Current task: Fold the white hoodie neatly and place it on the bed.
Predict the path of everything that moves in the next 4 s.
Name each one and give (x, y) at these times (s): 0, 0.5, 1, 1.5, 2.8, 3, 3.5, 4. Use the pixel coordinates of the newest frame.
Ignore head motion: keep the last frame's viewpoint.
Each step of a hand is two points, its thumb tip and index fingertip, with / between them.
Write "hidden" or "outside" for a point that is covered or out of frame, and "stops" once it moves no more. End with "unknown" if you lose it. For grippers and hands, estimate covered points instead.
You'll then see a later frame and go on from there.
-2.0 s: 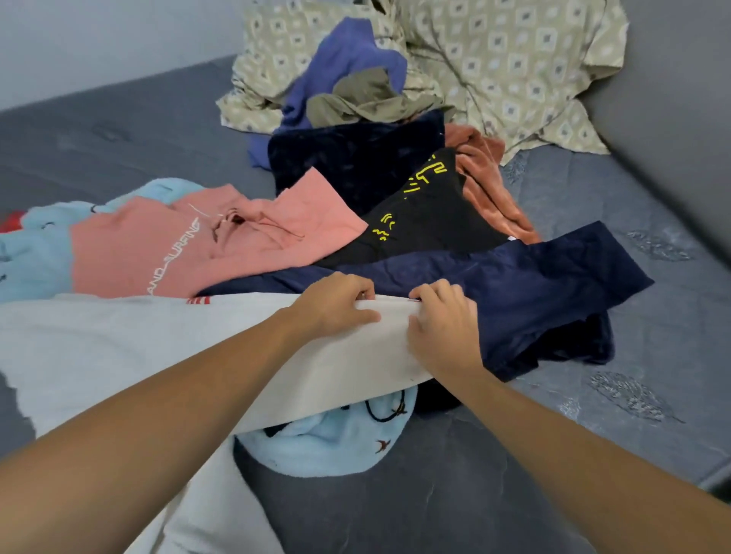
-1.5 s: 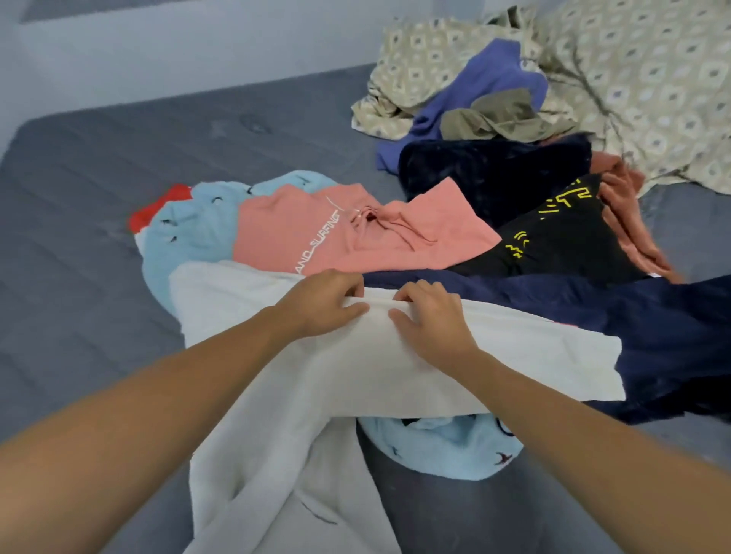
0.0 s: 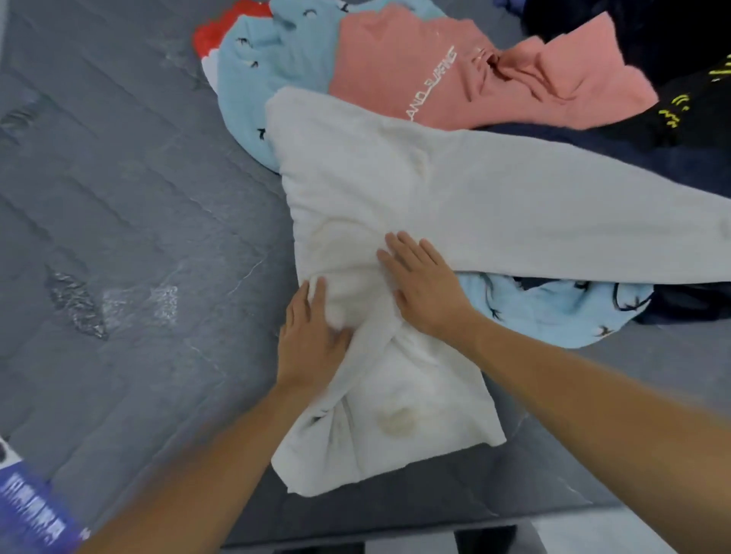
white hoodie with red stripes: (360, 274) (368, 291) (375, 313) (374, 325) (379, 327) (380, 328) (375, 330) (385, 324)
left hand: (351, 328)/(319, 280) (338, 423)/(305, 409) (392, 493)/(365, 455) (343, 482)/(326, 449) (358, 462)/(342, 456) (339, 443)/(334, 442) (333, 452)/(319, 446) (443, 376)/(422, 328)
right hand: (401, 287)/(384, 249) (386, 398)/(364, 369) (378, 450)/(389, 411) (421, 451)/(423, 464) (485, 423)/(485, 427) (462, 427)/(471, 422) (465, 428)/(478, 438) (538, 330)/(546, 311)

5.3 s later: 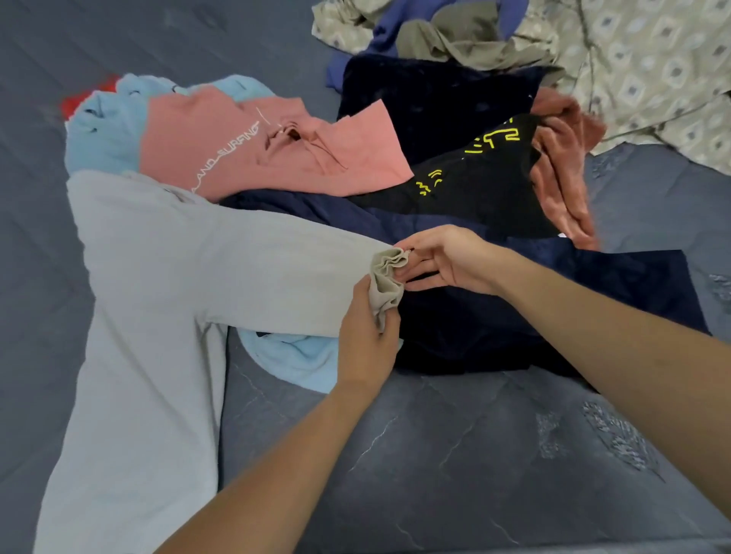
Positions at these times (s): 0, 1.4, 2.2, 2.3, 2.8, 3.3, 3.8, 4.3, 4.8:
white hoodie with red stripes: (154, 337) (129, 346) (96, 351) (91, 350) (131, 352) (137, 347) (135, 356) (116, 380) (104, 411)
left hand: (389, 304)/(391, 289) (319, 337)/(276, 274) (231, 314)/(230, 284) (196, 313)/(222, 313) (101, 318)/(90, 337) (128, 308)/(121, 269) (115, 412)/(91, 367) (71, 530)/(72, 517) outside/(81, 553)
right hand: (410, 258)/(392, 257) (295, 247)/(325, 242) (240, 223)/(225, 236) (216, 222)/(204, 236) (94, 239)/(92, 249) (152, 284)/(147, 254) (179, 399)/(181, 360) (172, 535)/(187, 507) outside/(200, 546)

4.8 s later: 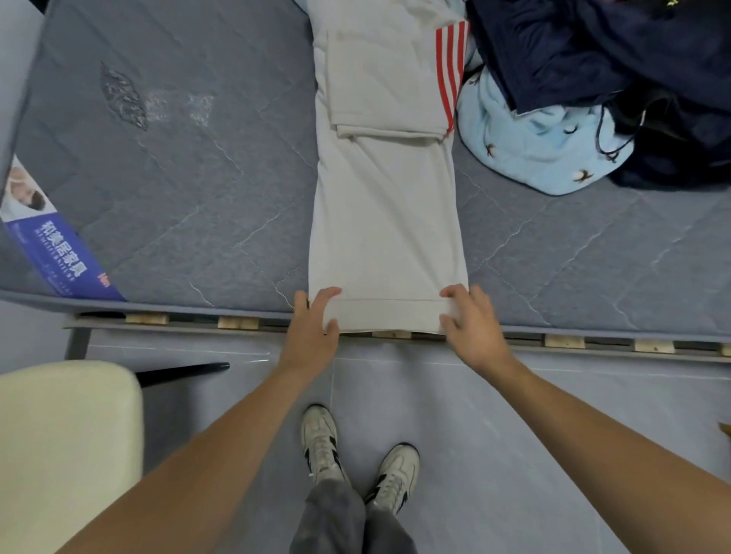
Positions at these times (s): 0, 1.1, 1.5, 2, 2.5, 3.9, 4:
white hoodie with red stripes: (386, 154) (386, 174) (386, 177) (382, 169) (381, 167) (381, 163) (382, 175)
left hand: (332, 322)/(339, 294) (301, 337)/(344, 303) (305, 340)/(331, 315) (327, 271)/(316, 278) (324, 248)/(309, 257) (313, 290)/(334, 252) (305, 308)/(331, 271)
right hand: (447, 320)/(445, 300) (470, 337)/(432, 303) (459, 328)/(452, 323) (450, 281)/(460, 292) (450, 259)/(462, 272) (472, 287)/(437, 250) (478, 308)/(438, 270)

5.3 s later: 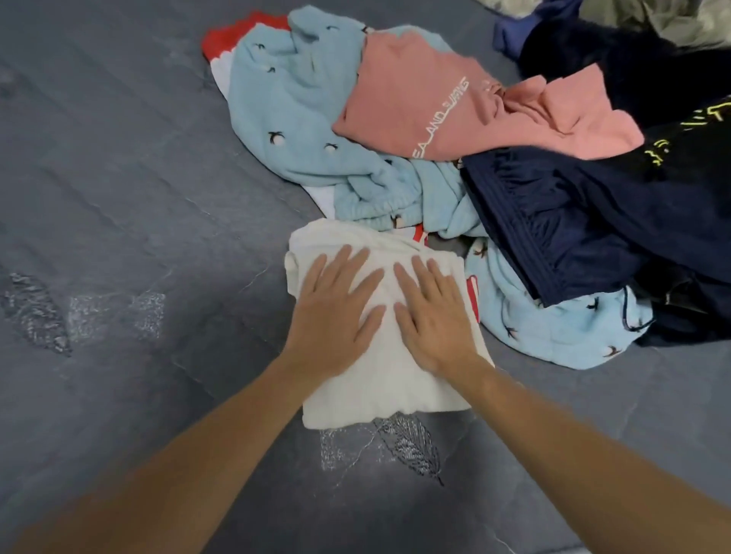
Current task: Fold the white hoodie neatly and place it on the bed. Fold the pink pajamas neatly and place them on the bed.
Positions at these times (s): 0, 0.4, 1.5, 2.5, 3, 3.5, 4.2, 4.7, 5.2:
white hoodie with red stripes: (386, 337) (379, 323) (176, 462) outside outside (22, 462) stops
pink pajama top: (474, 109) (474, 109) (474, 109) (474, 109) (474, 109) (474, 109) (474, 109) (495, 95) (454, 119)
left hand: (373, 298)/(375, 265) (356, 291)/(312, 245) (150, 489)/(102, 398) outside outside (180, 387)/(144, 311) (458, 185)/(431, 140) (364, 112)/(332, 104) (380, 138)/(362, 134)
right hand: (404, 302)/(404, 264) (404, 287)/(425, 251) (204, 428)/(244, 364) outside outside (266, 375)/(273, 308) (535, 181)/(544, 136) (421, 94)/(418, 54) (385, 85)/(374, 52)

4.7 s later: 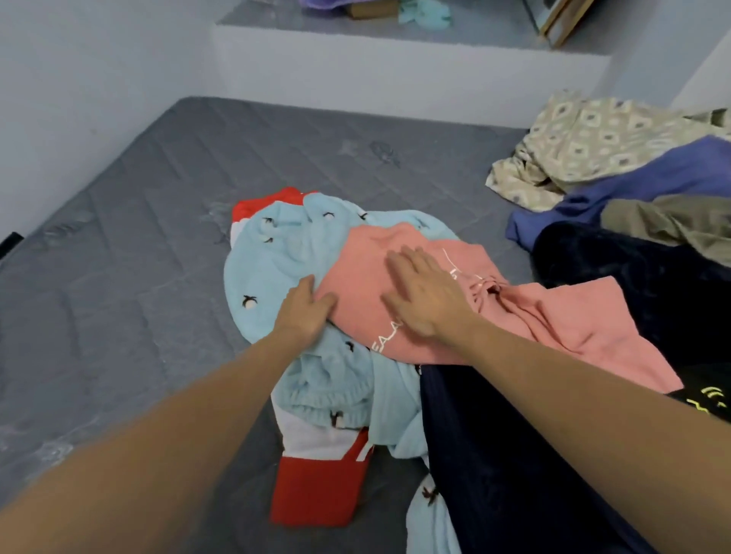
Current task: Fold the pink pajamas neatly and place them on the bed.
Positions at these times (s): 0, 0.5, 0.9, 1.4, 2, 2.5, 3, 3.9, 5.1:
pink pajama top: (474, 299) (433, 315) (445, 306) outside hidden hidden outside (248, 518) outside
left hand: (333, 293)/(311, 277) (343, 321)/(327, 313) (309, 306)/(290, 299) unknown
right hand: (387, 289)/(394, 251) (360, 270)/(357, 240) (397, 241)/(412, 236) unknown

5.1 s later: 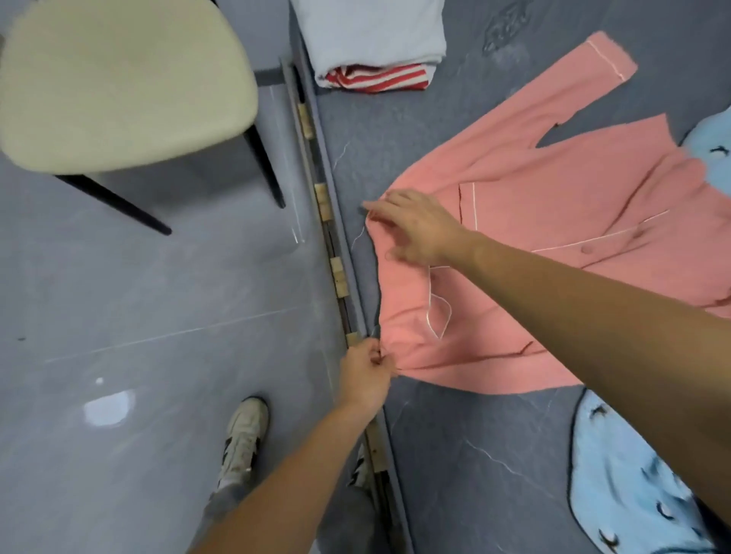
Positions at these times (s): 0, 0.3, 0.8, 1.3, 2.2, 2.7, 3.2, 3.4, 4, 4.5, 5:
pink pajama top: (560, 240) (544, 207) (550, 264) hidden outside (560, 259) (545, 260) (554, 257) (577, 263) (587, 275) (614, 292)
left hand: (388, 359)/(388, 362) (400, 343)/(392, 342) (353, 259)/(353, 268) unknown
right hand: (389, 258)/(370, 203) (393, 248)/(359, 223) (450, 187)/(465, 183) unknown

